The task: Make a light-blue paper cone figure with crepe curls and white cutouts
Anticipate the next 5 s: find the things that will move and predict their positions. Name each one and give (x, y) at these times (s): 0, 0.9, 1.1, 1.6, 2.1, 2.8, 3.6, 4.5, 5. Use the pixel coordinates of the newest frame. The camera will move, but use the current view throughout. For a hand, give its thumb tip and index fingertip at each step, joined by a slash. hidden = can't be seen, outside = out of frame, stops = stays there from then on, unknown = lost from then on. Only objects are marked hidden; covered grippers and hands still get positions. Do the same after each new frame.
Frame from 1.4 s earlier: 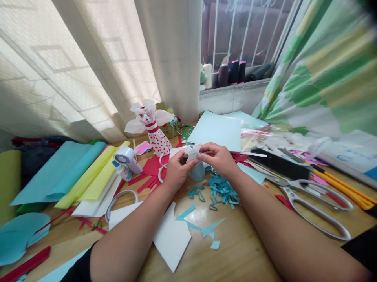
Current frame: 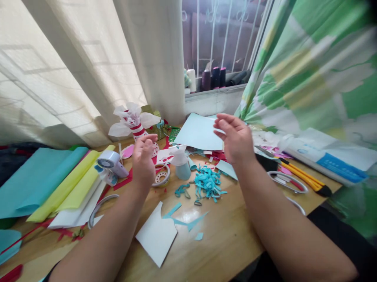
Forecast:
small light-blue paper rectangle: (227, 169) (237, 159) (236, 158) (229, 175) stops
blue crepe paper strip: hidden hidden hidden hidden hidden (187, 188) (183, 188) (181, 202) (186, 197)
white cut sheet with curved notch: (157, 234) (156, 232) (162, 235) (170, 244) stops
left hand: (151, 139)/(156, 136) (185, 280)/(187, 258) outside/(194, 275) outside (177, 271)/(178, 249) (174, 192)/(175, 194) (173, 192)/(169, 197) (180, 197)/(176, 207) (193, 209)/(184, 203)
right hand: (220, 121)/(215, 115) (245, 165)/(247, 169) (242, 166)/(244, 170) (225, 186)/(220, 181) (207, 225)/(202, 225) (202, 203)/(195, 196) (198, 184)/(198, 186) (183, 208)/(180, 200) (191, 197)/(187, 201)

